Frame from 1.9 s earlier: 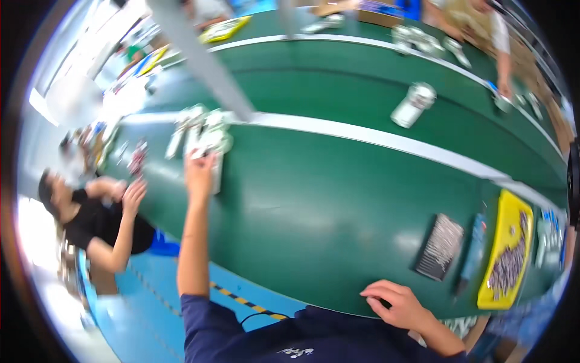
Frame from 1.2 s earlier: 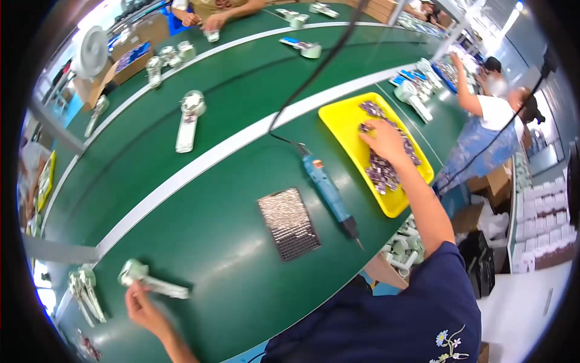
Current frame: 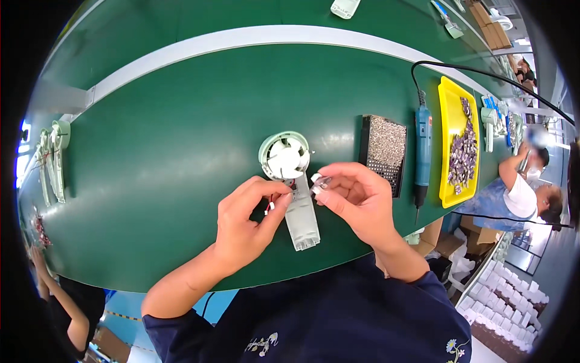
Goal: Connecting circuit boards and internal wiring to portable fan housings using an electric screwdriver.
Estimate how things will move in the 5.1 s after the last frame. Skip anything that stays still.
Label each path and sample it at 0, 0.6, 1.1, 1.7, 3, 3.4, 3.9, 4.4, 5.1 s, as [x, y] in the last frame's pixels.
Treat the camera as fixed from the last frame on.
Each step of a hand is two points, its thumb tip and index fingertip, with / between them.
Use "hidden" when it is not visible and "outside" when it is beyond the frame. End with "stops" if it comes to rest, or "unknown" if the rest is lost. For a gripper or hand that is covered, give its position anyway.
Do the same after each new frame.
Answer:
pale green portable fan housing: [294, 184] [294, 182] [294, 180] hidden [281, 180] [284, 183] [286, 179] [292, 178] [300, 178]
small purple circuit board: [320, 183] [306, 197] [300, 190] [299, 190] [287, 189] [289, 192] [291, 188] [295, 185] [304, 185]
teal electric screwdriver: [422, 152] [422, 152] [422, 152] [422, 152] [421, 149] [497, 181] [468, 188] [467, 198] [447, 214]
left hand: [285, 197]/[283, 191] [279, 184]/[277, 176] [279, 184]/[278, 177] unknown
right hand: [320, 199]/[321, 168] [312, 204]/[309, 181] [309, 199]/[307, 182] [310, 196]/[308, 181] [431, 167]/[426, 165] [509, 196]/[497, 148] [493, 229]/[490, 153] [482, 241]/[481, 156] [480, 286]/[475, 179]

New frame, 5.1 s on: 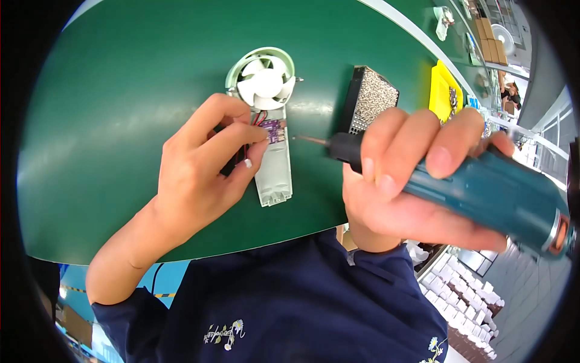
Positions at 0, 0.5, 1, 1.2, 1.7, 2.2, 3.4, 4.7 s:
teal electric screwdriver: [458, 186] [439, 182] [446, 178] [446, 173] [447, 175] [441, 226] [443, 172] [507, 184]
left hand: [255, 144]/[255, 136] [265, 147]/[264, 133] [262, 149]/[259, 141] [261, 149]/[262, 140] [261, 147]/[263, 140] [263, 147]/[265, 134] [266, 148]/[265, 138] [272, 142]/[265, 131]
right hand: [493, 275]/[529, 136] [493, 248]/[509, 108] [496, 245]/[509, 109] [498, 235]/[501, 96] [500, 243]/[509, 92] [472, 292]/[523, 150] [492, 225]/[493, 105] [479, 204]/[455, 56]

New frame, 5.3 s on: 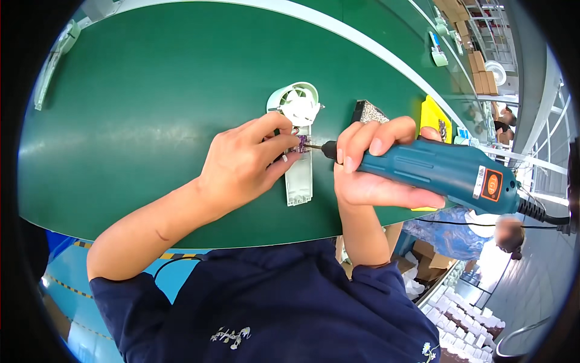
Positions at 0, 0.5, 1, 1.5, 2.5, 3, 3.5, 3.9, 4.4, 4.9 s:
teal electric screwdriver: [426, 168] [430, 173] [426, 165] [424, 157] [506, 292] [456, 203] [429, 151] [433, 172] [405, 176] [388, 175]
left hand: [290, 154]/[290, 145] [292, 155]/[290, 147] [293, 154]/[291, 146] [290, 155]/[291, 146] [290, 139]/[290, 134] [285, 151]/[287, 143] [283, 157]/[292, 147] [286, 161]/[292, 152] [287, 162]/[294, 147] [282, 161]/[290, 148]
right hand: [442, 221]/[440, 126] [452, 224]/[448, 129] [445, 218]/[437, 123] [456, 203]/[436, 114] [513, 284]/[513, 285] [481, 244]/[476, 176] [473, 207]/[440, 118] [470, 219]/[439, 139] [449, 261]/[438, 167] [432, 264]/[411, 160]

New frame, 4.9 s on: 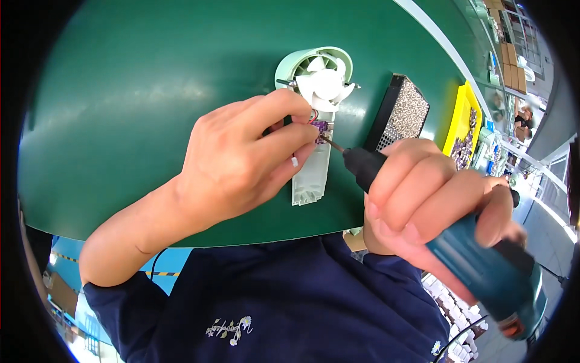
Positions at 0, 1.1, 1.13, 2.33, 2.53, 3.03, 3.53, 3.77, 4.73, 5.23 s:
pale green portable fan housing: [317, 122] [314, 123] [314, 121] [317, 128] [318, 125] [320, 125] [318, 132] [321, 136] [322, 122] [320, 120]
teal electric screwdriver: [451, 236] [443, 151] stops
left hand: [294, 143]/[306, 131] [293, 144]/[317, 109] [292, 142]/[316, 104] [295, 144]/[312, 129] [293, 147]/[312, 135] [301, 146]/[313, 128] [301, 141]/[309, 119] [310, 138]/[306, 109] [305, 133]/[291, 99] [304, 133]/[290, 89]
right hand: [452, 326]/[489, 233] [325, 184]/[324, 160] [318, 174]/[316, 151] [332, 141]/[334, 130] [326, 145]/[332, 131] [343, 139]/[340, 130] [342, 135]/[343, 128] [350, 136]/[345, 128] [338, 135]/[330, 116] [326, 128]/[321, 117]

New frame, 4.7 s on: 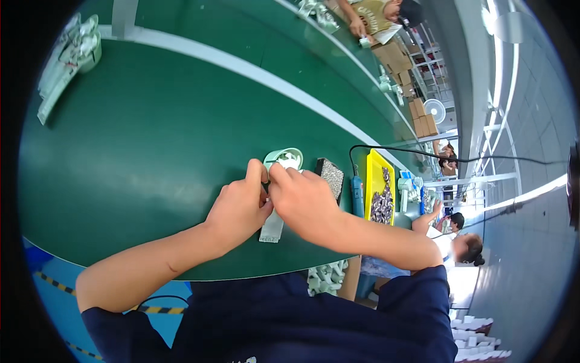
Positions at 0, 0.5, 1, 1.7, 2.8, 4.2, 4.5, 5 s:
pale green portable fan housing: [278, 192] [281, 190] [280, 187] [278, 190] [280, 192] [290, 190] [280, 188] [296, 187]
small purple circuit board: hidden hidden [280, 192] [279, 194] [282, 197] hidden [281, 188] [295, 185]
left hand: [268, 202]/[260, 180] [267, 202]/[258, 175] [269, 206]/[265, 184] [268, 209]/[263, 188] [272, 208]/[275, 194] [283, 192]/[281, 163] [272, 196]/[269, 164] [263, 188]/[258, 164]
right hand: [288, 200]/[283, 188] [281, 196]/[277, 189] [291, 207]/[284, 199] [294, 205]/[291, 199] [298, 202]/[297, 195] [305, 189]/[302, 183] [294, 183]/[298, 184] [290, 171]/[292, 177]

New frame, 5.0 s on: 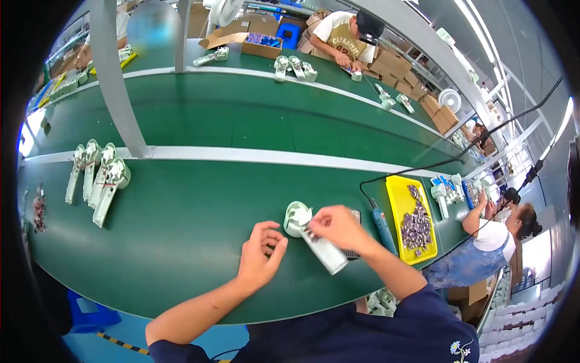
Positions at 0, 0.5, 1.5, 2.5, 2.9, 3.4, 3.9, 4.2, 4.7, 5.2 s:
pale green portable fan housing: [314, 237] [303, 127] [286, 167] [257, 150] [266, 131] [282, 119] [343, 119] stops
small purple circuit board: [312, 236] [306, 216] [291, 168] hidden hidden hidden [343, 118] stops
pale green portable fan housing: hidden hidden hidden [115, 215] [115, 215] [119, 201] [170, 200] [233, 218] [258, 219] [243, 199]
left hand: [286, 245]/[278, 227] [287, 249]/[284, 237] [272, 187]/[273, 179] [252, 169]/[259, 165] [253, 168]/[249, 160] [113, 217]/[104, 206] [157, 191]/[159, 186] [226, 207]/[226, 204] [254, 212]/[255, 210] [228, 194]/[230, 192]
right hand: [308, 224]/[312, 228] [307, 115]/[296, 120] [281, 166]/[283, 167] [259, 149]/[262, 150] [269, 124]/[269, 129] [278, 120]/[281, 118] [396, 217]/[396, 209] [411, 199]/[415, 193] [404, 197]/[411, 189] [389, 116]/[396, 112]

